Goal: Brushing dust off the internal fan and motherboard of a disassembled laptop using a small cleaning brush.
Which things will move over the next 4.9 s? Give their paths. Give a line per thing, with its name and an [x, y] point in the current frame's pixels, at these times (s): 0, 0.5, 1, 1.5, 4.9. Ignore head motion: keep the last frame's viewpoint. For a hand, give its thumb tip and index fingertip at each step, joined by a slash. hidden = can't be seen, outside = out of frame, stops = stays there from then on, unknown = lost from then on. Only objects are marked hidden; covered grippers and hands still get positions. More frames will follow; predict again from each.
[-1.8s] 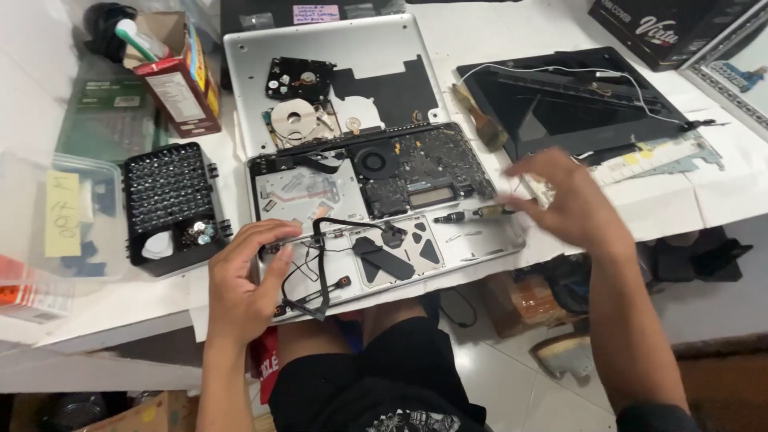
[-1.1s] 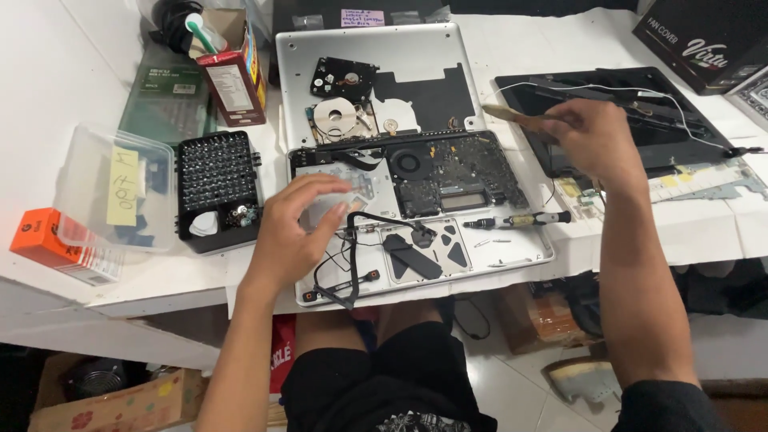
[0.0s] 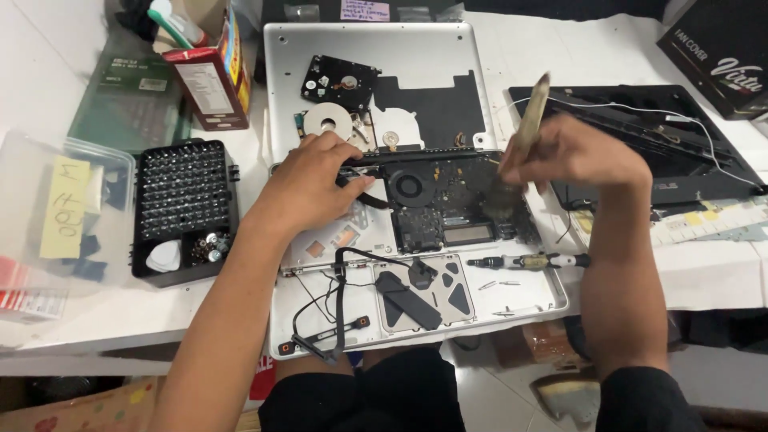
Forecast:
small wooden-handled cleaning brush: [520, 150] [492, 159] [466, 155] [492, 129] [547, 170]
left hand: [370, 178]/[361, 158] [363, 180]/[357, 159] [371, 178]/[359, 158] [368, 176]/[359, 159] [460, 165]/[497, 147]
right hand: [513, 179]/[513, 184] [487, 195]/[477, 171] [457, 184]/[449, 180] [474, 142]/[478, 140] [529, 175]/[532, 176]

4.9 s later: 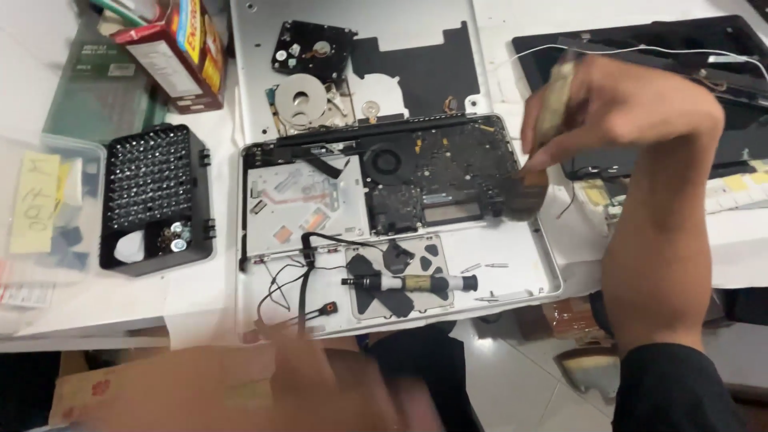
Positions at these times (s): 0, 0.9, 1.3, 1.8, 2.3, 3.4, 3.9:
small wooden-handled cleaning brush: [544, 134] [518, 96] [490, 108] [477, 103] [480, 101] [434, 183] [452, 187]
left hand: [395, 140]/[448, 114] [335, 152]/[325, 132] [313, 132]/[287, 123] [315, 135]/[292, 110] [316, 136]/[295, 113] stops
right hand: [528, 141]/[532, 142] [504, 114]/[507, 125] [484, 122]/[484, 124] [464, 123]/[464, 133] [466, 119]/[468, 116] [419, 201]/[403, 193] [438, 211]/[419, 199]

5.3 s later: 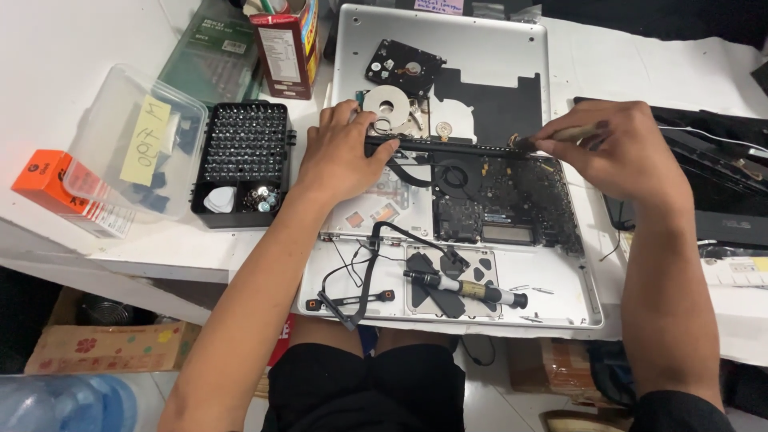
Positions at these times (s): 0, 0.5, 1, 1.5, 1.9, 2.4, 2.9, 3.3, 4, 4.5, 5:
small wooden-handled cleaning brush: [562, 136] [580, 147] [588, 179] [565, 143] [537, 173] [520, 189] [528, 160] [527, 158] [539, 148] [541, 147] [556, 135]
right hand: [543, 148]/[541, 141] [559, 151]/[562, 153] [568, 183]/[579, 209] [543, 148]/[550, 162] [518, 189]/[510, 187] [497, 203]/[493, 200] [499, 167]/[502, 169] [504, 161]/[509, 168] [519, 132]/[522, 162] [517, 130]/[525, 162] [534, 114]/[545, 147]

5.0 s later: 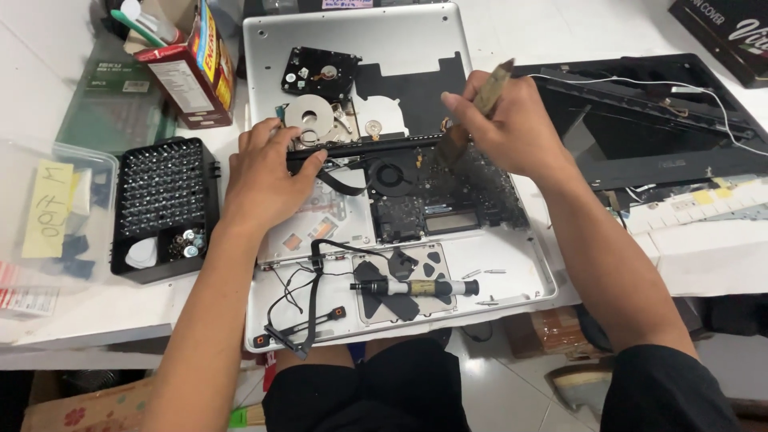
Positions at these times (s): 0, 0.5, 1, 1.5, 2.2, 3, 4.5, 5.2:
small wooden-handled cleaning brush: [475, 114] [486, 108] [478, 113] [491, 111] [499, 106] [486, 109] stops
right hand: [450, 97]/[469, 128] [460, 89]/[483, 120] [455, 93]/[478, 124] [466, 91]/[489, 127] [477, 85]/[494, 116] [464, 90]/[474, 123] [471, 123]/[483, 145] [467, 114]/[478, 137]

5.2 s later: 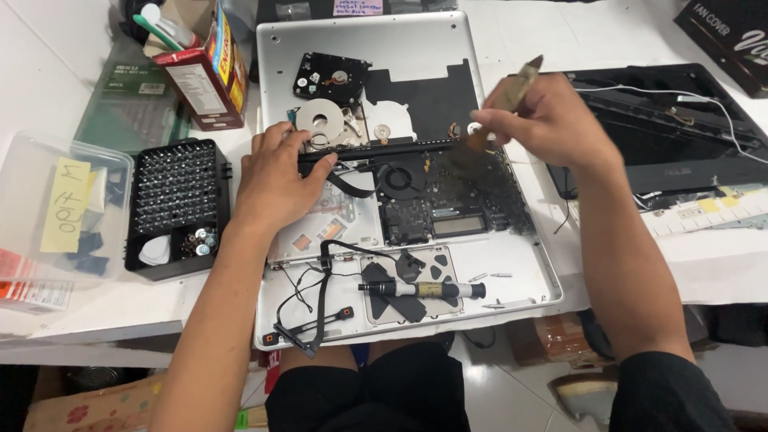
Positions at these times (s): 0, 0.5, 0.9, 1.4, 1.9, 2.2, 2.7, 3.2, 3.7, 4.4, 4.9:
small wooden-handled cleaning brush: [497, 116] [524, 148] [536, 150] [513, 103] [492, 117] [488, 129] [471, 147] [466, 169] [444, 168] [449, 165] [461, 152]
right hand: [478, 118]/[489, 141] [507, 153]/[522, 179] [520, 147]/[548, 171] [498, 95]/[513, 121] [479, 111]/[491, 139] [475, 128]/[475, 142] [457, 150]/[452, 154] [447, 169]/[443, 178] [440, 169]/[432, 169] [442, 168]/[433, 171] [451, 153]/[443, 162]

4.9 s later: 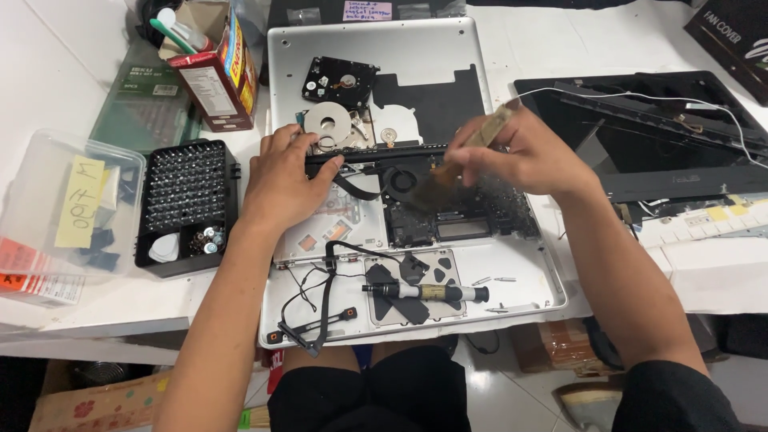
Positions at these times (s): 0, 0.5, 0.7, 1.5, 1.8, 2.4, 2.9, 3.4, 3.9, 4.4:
small wooden-handled cleaning brush: [466, 156] [480, 140] [476, 162] [482, 126] [482, 154] [494, 121] [501, 120] [479, 136] [474, 140] [464, 164]
right hand: [456, 156]/[448, 165] [464, 138]/[462, 152] [464, 155]/[462, 168] [475, 124]/[470, 137] [471, 147]/[468, 163] [480, 119]/[486, 144] [484, 116]/[482, 135] [471, 132]/[479, 153] [466, 136]/[464, 151] [447, 165]/[443, 175]

